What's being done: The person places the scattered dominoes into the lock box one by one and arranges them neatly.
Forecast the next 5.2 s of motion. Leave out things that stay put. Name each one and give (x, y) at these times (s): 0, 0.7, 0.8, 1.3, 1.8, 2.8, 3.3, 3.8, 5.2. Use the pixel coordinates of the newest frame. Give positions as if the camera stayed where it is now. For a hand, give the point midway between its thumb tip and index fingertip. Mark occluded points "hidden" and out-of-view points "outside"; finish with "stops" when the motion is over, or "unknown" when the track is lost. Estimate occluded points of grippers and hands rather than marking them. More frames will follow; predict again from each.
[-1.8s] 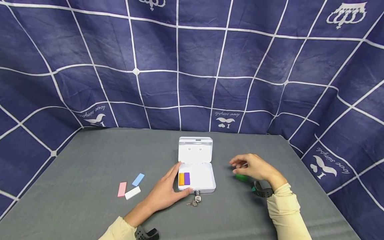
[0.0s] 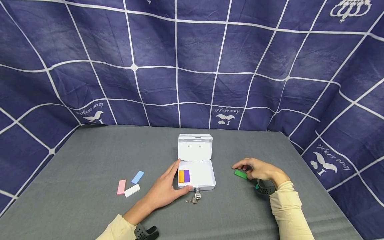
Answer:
green domino: (241, 174) (236, 172) (235, 172) (234, 170) (233, 170) (232, 166) (230, 163) (228, 161) (226, 156)
right hand: (240, 175) (234, 175) (233, 175) (231, 173) (231, 173) (230, 169) (228, 165) (226, 163) (223, 158)

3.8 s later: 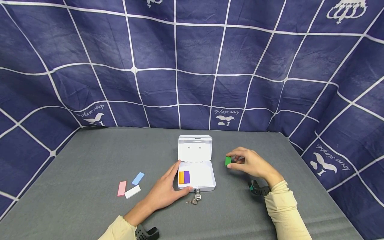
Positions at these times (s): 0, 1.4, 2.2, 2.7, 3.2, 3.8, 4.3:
green domino: (228, 161) (226, 157) (219, 157) (215, 155) (210, 157) (203, 163) (200, 169)
right hand: (226, 163) (222, 159) (215, 159) (212, 156) (207, 159) (200, 166) (197, 171)

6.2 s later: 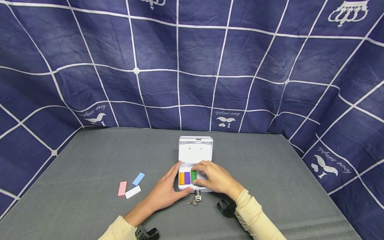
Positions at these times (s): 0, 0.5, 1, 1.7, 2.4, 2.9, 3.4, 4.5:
right hand: (190, 178) (190, 180) (191, 181) (190, 181) (190, 181) (189, 181) (190, 180) (193, 171)

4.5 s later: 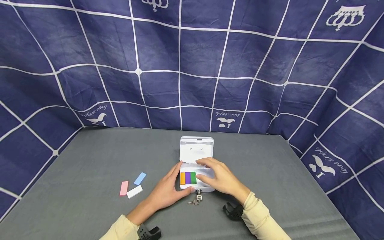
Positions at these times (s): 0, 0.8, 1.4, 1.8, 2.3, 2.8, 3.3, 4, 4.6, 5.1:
right hand: (194, 171) (204, 169) (206, 172) stops

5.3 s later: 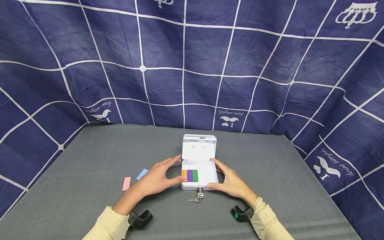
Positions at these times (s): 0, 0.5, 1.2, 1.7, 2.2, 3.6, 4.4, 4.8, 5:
left hand: (180, 168) (169, 165) (151, 162) (146, 165) (140, 171) (142, 177) (143, 175) stops

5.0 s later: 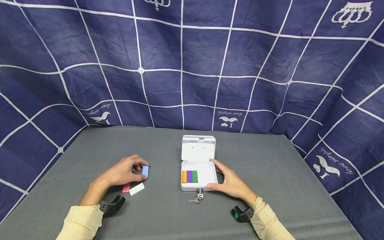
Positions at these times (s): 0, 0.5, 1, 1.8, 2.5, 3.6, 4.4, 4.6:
light blue domino: (145, 171) (148, 168) (153, 167) (158, 163) (162, 159) (178, 160) (189, 161) (193, 162)
left hand: (143, 174) (146, 170) (151, 169) (157, 165) (161, 161) (177, 162) (189, 164) (192, 165)

